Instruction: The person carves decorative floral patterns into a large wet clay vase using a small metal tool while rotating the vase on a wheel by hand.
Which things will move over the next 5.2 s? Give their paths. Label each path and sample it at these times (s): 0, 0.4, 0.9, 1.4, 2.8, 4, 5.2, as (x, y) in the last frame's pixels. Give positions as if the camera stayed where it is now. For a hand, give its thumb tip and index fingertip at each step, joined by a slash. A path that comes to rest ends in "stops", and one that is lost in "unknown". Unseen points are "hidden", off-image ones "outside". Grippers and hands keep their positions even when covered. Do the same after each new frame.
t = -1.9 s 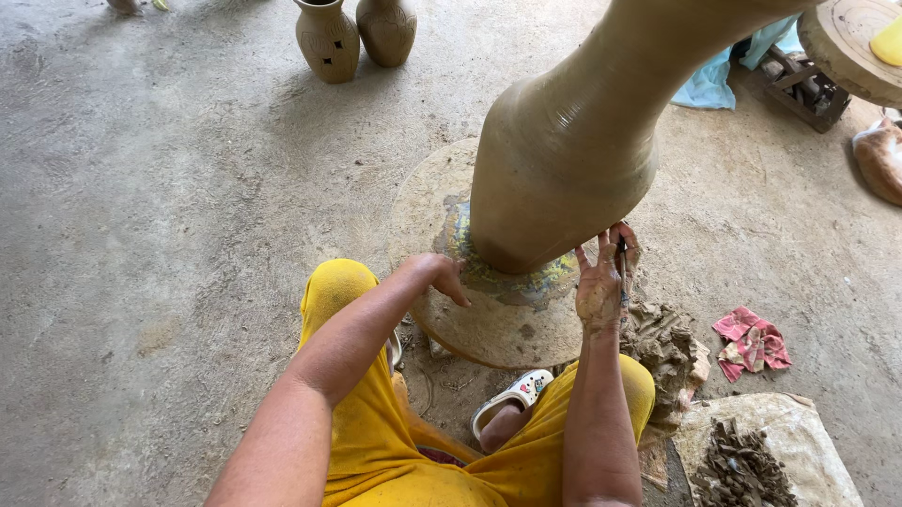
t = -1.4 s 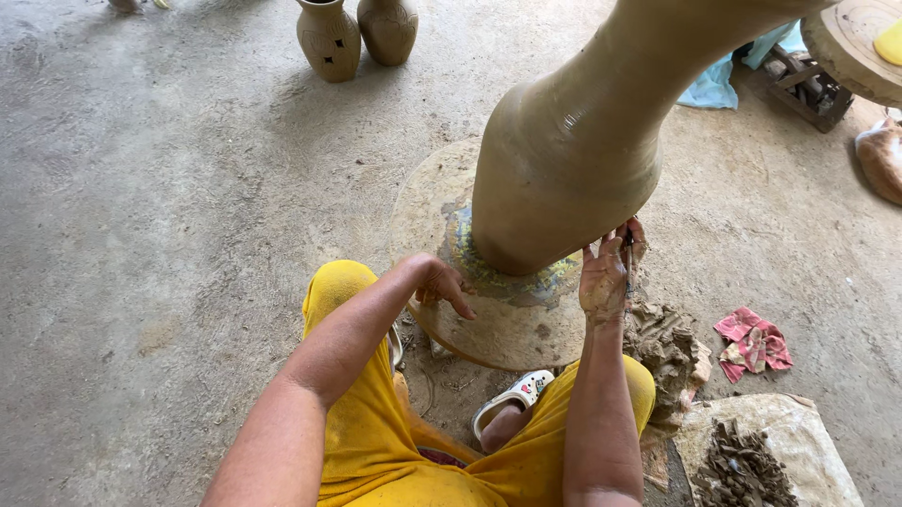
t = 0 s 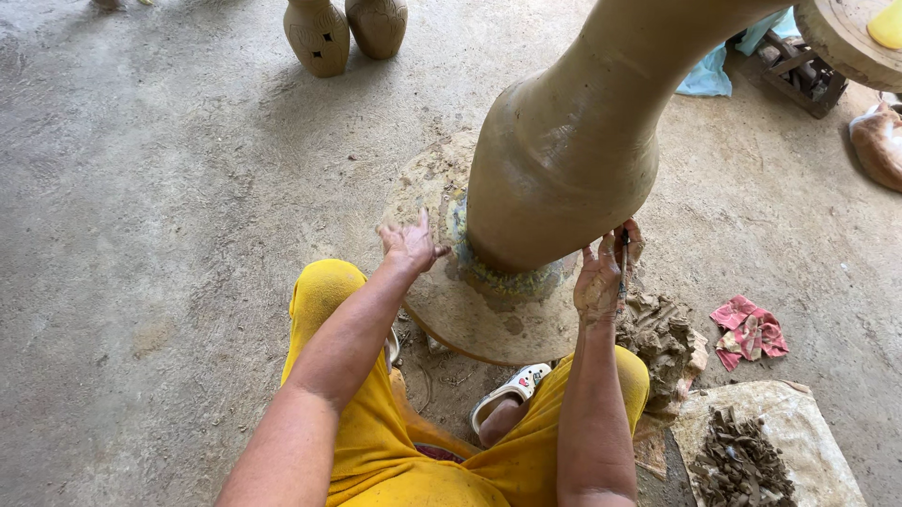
thin metal carving tool: (623, 265) (624, 261) (634, 268) (625, 265) (620, 266) (570, 325) (559, 310)
left hand: (450, 253)/(421, 213) (460, 272)/(437, 221) (454, 257)/(436, 216) (456, 257)/(436, 215) (437, 293)/(439, 223) (527, 233)/(468, 126) (525, 242)/(473, 134)
right hand: (609, 238)/(628, 222) (608, 236)/(629, 221) (626, 241)/(637, 228) (610, 239)/(626, 222) (602, 237)/(626, 221) (570, 288)/(570, 264) (553, 262)/(560, 268)

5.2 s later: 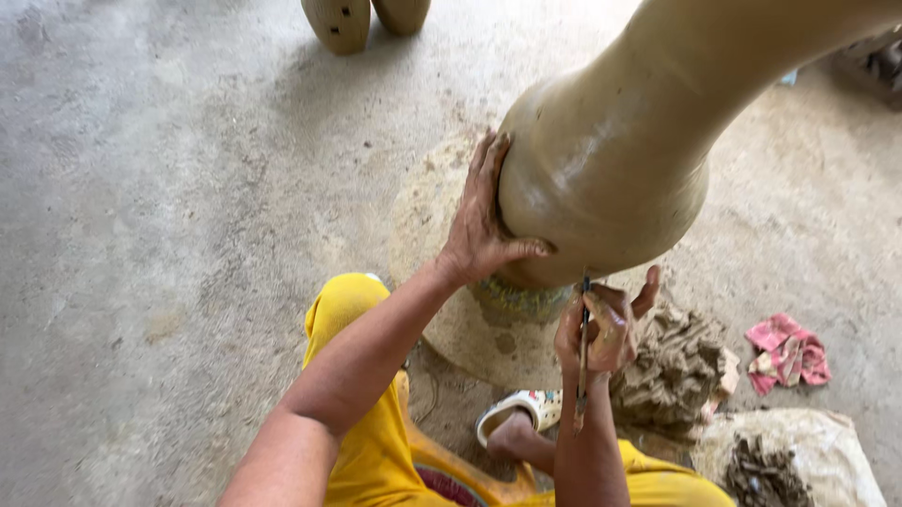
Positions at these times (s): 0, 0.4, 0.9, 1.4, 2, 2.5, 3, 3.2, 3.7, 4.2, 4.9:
large wet clay vase: (627, 141) (640, 122) (642, 121) (642, 122) (615, 161) (618, 162) (616, 167) stops
thin metal carving tool: (584, 345) (584, 349) (567, 342) (565, 343) (567, 342) (561, 337) (561, 339) (563, 340) (578, 339) (591, 350) (604, 347)
left hand: (551, 260)/(499, 135) (550, 261)/(497, 138) (551, 259)/(498, 139) (548, 261)/(502, 138) (574, 233)/(525, 123) stops

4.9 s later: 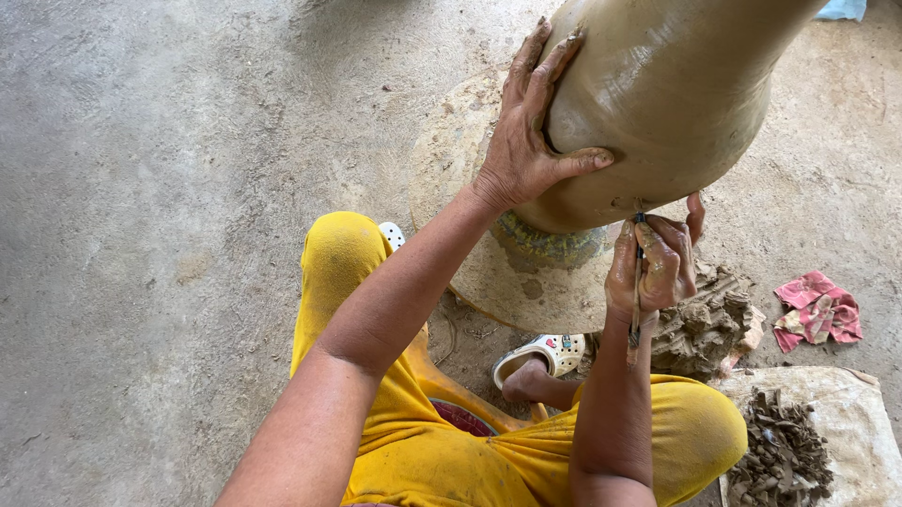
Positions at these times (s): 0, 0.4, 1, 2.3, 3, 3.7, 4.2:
thin metal carving tool: (637, 284) (625, 286) (616, 288) (627, 292) (669, 301) (644, 290) (653, 289)
left hand: (616, 167)/(573, 39) (614, 169)/(572, 42) (618, 167)/(573, 42) (629, 170)/(575, 53) stops
right hand: (633, 216)/(638, 231) (631, 226)/(638, 237) (629, 228)/(628, 239) (637, 221)/(637, 239) (667, 226)/(671, 242) (634, 222)/(651, 229) (641, 222)/(650, 232)

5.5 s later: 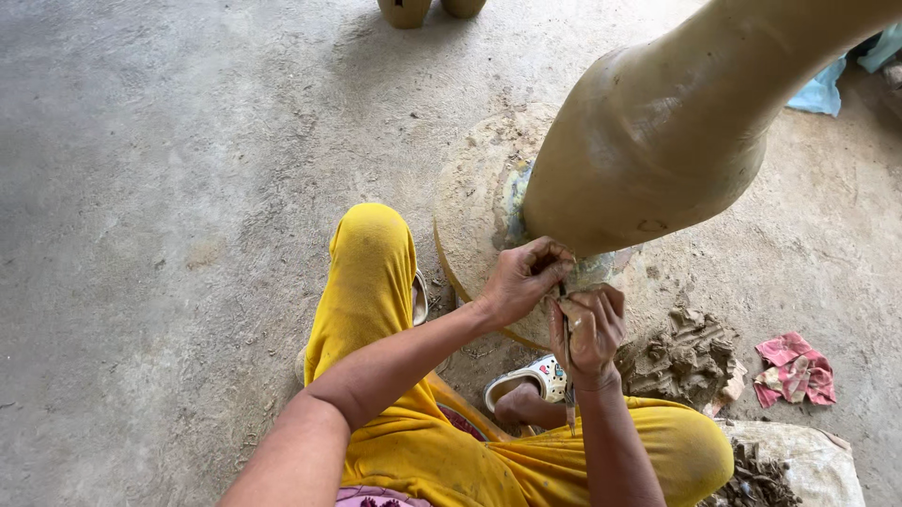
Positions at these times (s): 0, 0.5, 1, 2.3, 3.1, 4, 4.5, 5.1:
large wet clay vase: (669, 127) (669, 127) (663, 164) (666, 169) stops
thin metal carving tool: (567, 345) (595, 309) (607, 306) (640, 272) (657, 272) (717, 301) (755, 308) (776, 295)
left hand: (570, 269)/(571, 260) (577, 276)/(571, 252) (626, 179)/(597, 88) (626, 175)/(600, 83) (627, 174)/(603, 88) (628, 176)/(605, 86) (633, 181)/(605, 88) (642, 188)/(611, 98)
right hand: (547, 299)/(564, 305) (613, 295)/(608, 280) (624, 285)/(646, 272) (643, 275)/(637, 276) (658, 266)/(655, 269) (682, 268)/(691, 258) (700, 262)/(703, 274) (704, 243)/(706, 253)

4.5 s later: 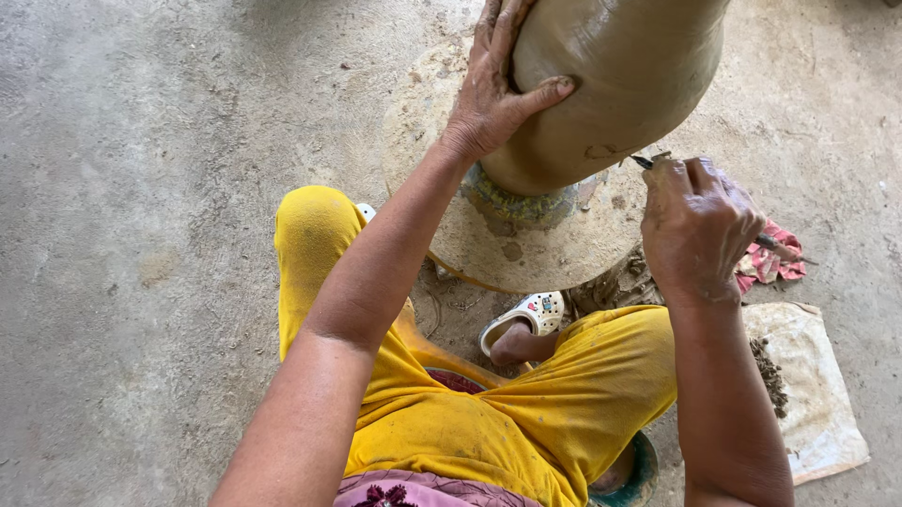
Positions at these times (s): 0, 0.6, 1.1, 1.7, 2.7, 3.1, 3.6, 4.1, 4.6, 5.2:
large wet clay vase: (615, 73) (614, 74) (614, 72) (624, 74) (624, 40) (618, 25) (627, 10) (620, 25) stops
round pottery wheel: (502, 200) (502, 200) (510, 200) (530, 189) (530, 189) (514, 202) (520, 195) (510, 205) stops
thin metal carving tool: (719, 211) (739, 194) (604, 228) (570, 208) (542, 251) (597, 272) (625, 254) (583, 286) (567, 279) (574, 285)
left hand: (576, 98)/outside (587, 105)/(535, 5) (574, 92)/(533, 6) (577, 90)/(540, 10) (539, 203)/(526, 205) (492, 270)/(474, 215) (482, 263)/(474, 211) (494, 222)/(527, 237) (468, 221)/(526, 231) (493, 237)/(538, 265)
right hand: (659, 174)/(664, 185) (660, 153)/(663, 163) (639, 183)/(629, 184) (614, 171)/(597, 168) (527, 248)/(524, 242) (591, 230)/(578, 229) (621, 236)/(643, 209) (584, 243)/(574, 235) (539, 257)/(544, 248) (551, 255)/(554, 251)

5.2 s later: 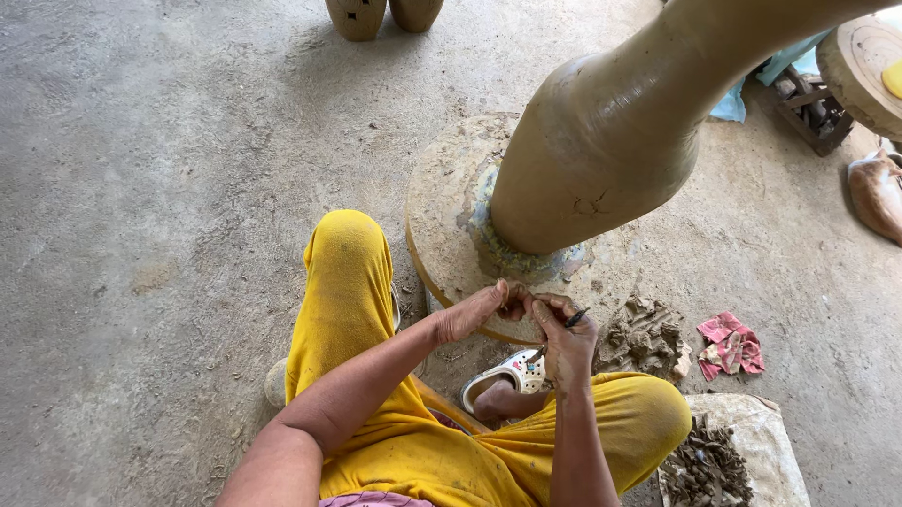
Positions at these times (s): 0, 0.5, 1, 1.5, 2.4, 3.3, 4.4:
thin metal carving tool: (558, 335) (586, 302) (537, 307) (518, 337) (636, 323) (638, 259) (663, 235)
left hand: (497, 277)/(529, 312) (473, 298)/(526, 259) (484, 277)/(528, 286) (515, 300)/(519, 280) (535, 210)/(492, 128) (557, 231)/(510, 136) (520, 110)/(511, 77)
right hand: (539, 306)/(543, 303) (561, 287)/(564, 299) (509, 296)/(508, 296) (514, 322)/(508, 311) (632, 269)/(614, 255) (676, 221)/(665, 193) (684, 202)/(690, 185)

